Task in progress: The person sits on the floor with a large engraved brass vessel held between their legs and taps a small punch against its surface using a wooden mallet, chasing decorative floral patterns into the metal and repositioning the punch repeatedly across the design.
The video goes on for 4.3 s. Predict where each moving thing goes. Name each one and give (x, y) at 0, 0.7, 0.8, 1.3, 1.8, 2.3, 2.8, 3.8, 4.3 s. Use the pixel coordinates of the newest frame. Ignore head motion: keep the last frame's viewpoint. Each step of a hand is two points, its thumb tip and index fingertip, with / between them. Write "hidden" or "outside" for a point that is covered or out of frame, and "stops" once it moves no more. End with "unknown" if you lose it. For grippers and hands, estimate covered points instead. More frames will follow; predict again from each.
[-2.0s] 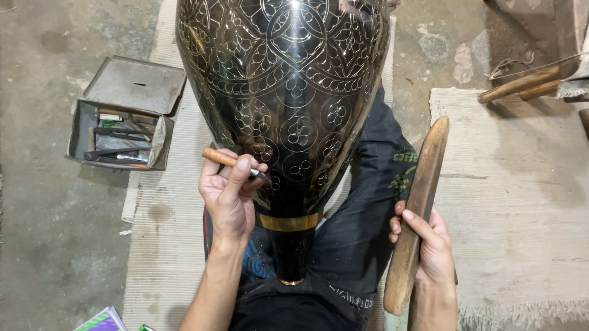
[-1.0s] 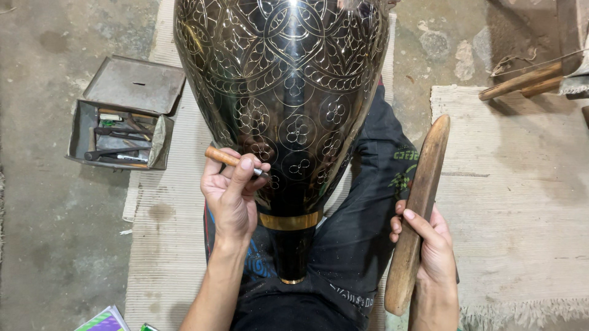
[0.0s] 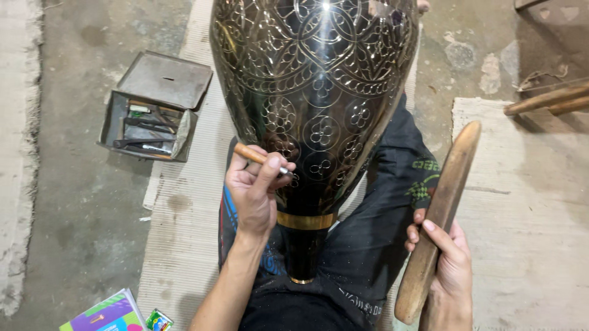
small wooden-handled punch: (260, 159) (269, 165) (270, 165) hidden hidden hidden (344, 157) (349, 130) (354, 138)
flat wooden mallet stick: (439, 221) (376, 171) (363, 172) (337, 175) (351, 171) (390, 165) (397, 185) (398, 214) (372, 193)
left hand: (271, 158)/(263, 154) (286, 164)/(268, 156) (286, 165)/(267, 156) (291, 166)/(290, 163) (300, 163)/(296, 158) (327, 158)/(327, 148) (344, 165)/(355, 152) (344, 146)/(363, 126) (346, 148)/(371, 134)
right hand: (424, 225)/(428, 194) (364, 216)/(382, 172) (370, 211)/(382, 166) (406, 191)/(373, 145) (424, 199)/(400, 145) (438, 196)/(429, 149) (421, 209)/(430, 180) (375, 238)/(389, 225) (368, 220)/(385, 198)

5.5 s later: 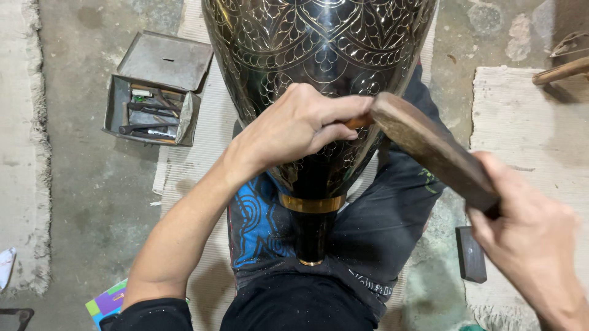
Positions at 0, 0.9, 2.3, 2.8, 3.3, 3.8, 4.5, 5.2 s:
small wooden-handled punch: (355, 122) (322, 118) hidden hidden hidden hidden (332, 84) (368, 122)
flat wooden mallet stick: (440, 154) (435, 134) (419, 141) (427, 129) (438, 128) (428, 155) (453, 208) (469, 188)
left hand: (351, 133)/(373, 106) (331, 128)/(332, 91) (322, 132)/(316, 103) (323, 125)/(318, 100) (323, 127)/(317, 100) (312, 128)/(310, 110) (330, 120)/(354, 52) (343, 147)/(403, 109)
right hand: (473, 194)/(486, 154) (503, 165)/(485, 120) (506, 176)/(474, 111) (522, 163)/(497, 91) (542, 167)/(501, 90) (535, 204)/(506, 139) (392, 250)/(403, 246) (465, 254)/(493, 241)

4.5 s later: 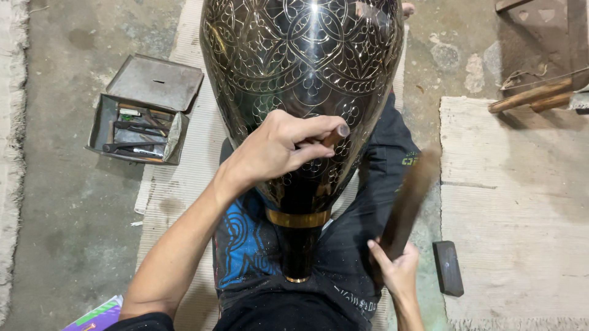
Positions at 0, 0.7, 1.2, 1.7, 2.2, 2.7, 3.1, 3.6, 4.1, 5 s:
small wooden-handled punch: (333, 137) (350, 155) (349, 152) (336, 153) (328, 165) (297, 187) (312, 210) (356, 279) hidden hidden
flat wooden mallet stick: (408, 210) (412, 193) (413, 199) (428, 193) (488, 169) (472, 155) (544, 250) outside hidden hidden
left hand: (332, 153)/(344, 124) (338, 167)/(367, 149) (338, 167)/(374, 146) (331, 166)/(356, 143) (329, 184)/(335, 146) (322, 203)/(305, 170) (327, 220)/(306, 210) (392, 318)/(380, 255) unknown
right hand: (369, 242)/(376, 239) (411, 234)/(426, 225) (416, 245)/(436, 228) (438, 244)/(455, 222) (533, 249)/(550, 210) outside outside unknown

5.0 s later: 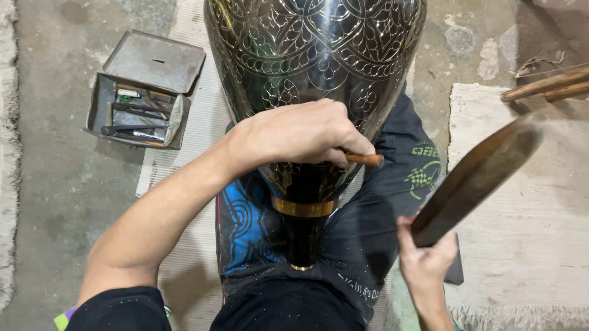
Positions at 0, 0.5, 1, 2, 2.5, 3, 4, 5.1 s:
large engraved dark brass vase: (311, 85) (311, 85) (311, 85) (311, 85) (310, 73) stops
small wooden-handled punch: (360, 159) (371, 172) (249, 144) (271, 165) (277, 167) stops
flat wooden mallet stick: (473, 182) (405, 199) (373, 211) (339, 234) (326, 244) hidden hidden hidden
left hand: (348, 170)/(379, 158) (359, 180)/(394, 169) (263, 143)/(260, 143) (282, 158)/(280, 159) (298, 160)/(285, 156) (298, 165)/(285, 165) stops
right hand: (404, 219)/(423, 209) (392, 242)/(411, 231) (355, 232)/(366, 215) (327, 234)/(348, 208) (307, 257)/(329, 217) (289, 261)/(333, 215) (287, 261)/(334, 215) (290, 276)/(336, 214)

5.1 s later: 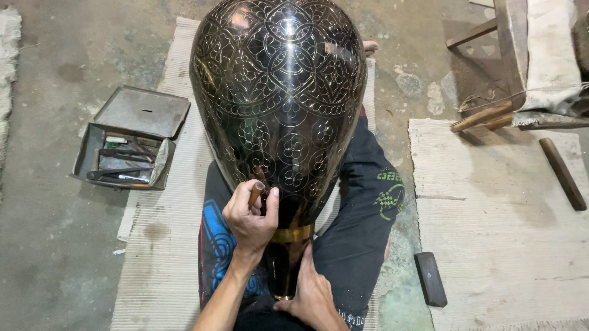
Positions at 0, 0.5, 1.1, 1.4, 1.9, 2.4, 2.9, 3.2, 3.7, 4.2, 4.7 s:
large engraved dark brass vase: (281, 110) (281, 111) (280, 131) (278, 144) (263, 141) (267, 163) (265, 163) (270, 146) (287, 125) (285, 110) (281, 114)
small wooden-handled punch: (255, 194) (241, 238) (257, 278) (253, 298) (237, 306) (244, 325) (246, 323) (252, 311) (256, 288) (260, 272) (242, 241)
flat wooden mallet stick: hidden hidden (304, 302) (338, 312) outside outside outside outside (386, 291) (361, 248) (355, 245)
left hand: (275, 187)/(263, 187) (262, 229)/(248, 235) (286, 284)/(272, 270) (282, 304)/(264, 292) (269, 318)/(253, 294) outside/(260, 311) outside/(258, 316) (279, 314)/(272, 294) (288, 295)/(277, 273) (286, 281)/(278, 263) (261, 242)/(244, 247)
right hand: (276, 307)/(317, 238) (278, 298)/(315, 241) (307, 294)/(322, 263) (297, 307)/(313, 276) outside outside outside outside (365, 310)/(367, 296) (349, 261)/(350, 256) (344, 253)/(345, 251)

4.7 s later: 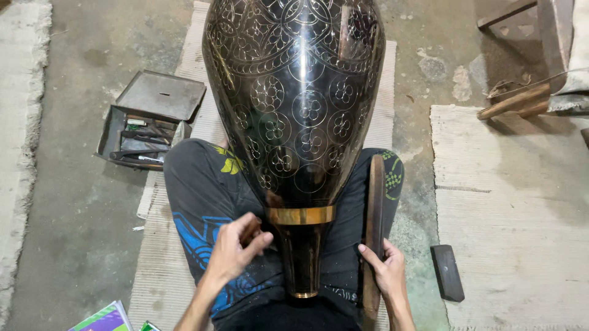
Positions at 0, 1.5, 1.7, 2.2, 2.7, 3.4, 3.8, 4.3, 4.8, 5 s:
small wooden-handled punch: (250, 232) (218, 148) (214, 143) (248, 171) (270, 168) (274, 138) (282, 143) (307, 134) (293, 131) (293, 132)
flat wooden mallet stick: (374, 239) (368, 225) (369, 226) (369, 228) (368, 227) (369, 228) stops
left hand: (271, 234)/(253, 238) (226, 142)/(223, 137) (216, 144)/(227, 141) (242, 170)/(272, 166) (273, 170)/(295, 168) (284, 147)/(282, 131) (294, 156)/(292, 139) (315, 150)/(316, 128) (304, 147)/(302, 126) (303, 148)/(300, 127)
right hand: (362, 248)/(363, 245) (355, 233)/(362, 235) (355, 233)/(362, 234) (355, 234)/(362, 236) (355, 232)/(361, 233) (355, 234)/(362, 235) (356, 235)/(362, 235) stops

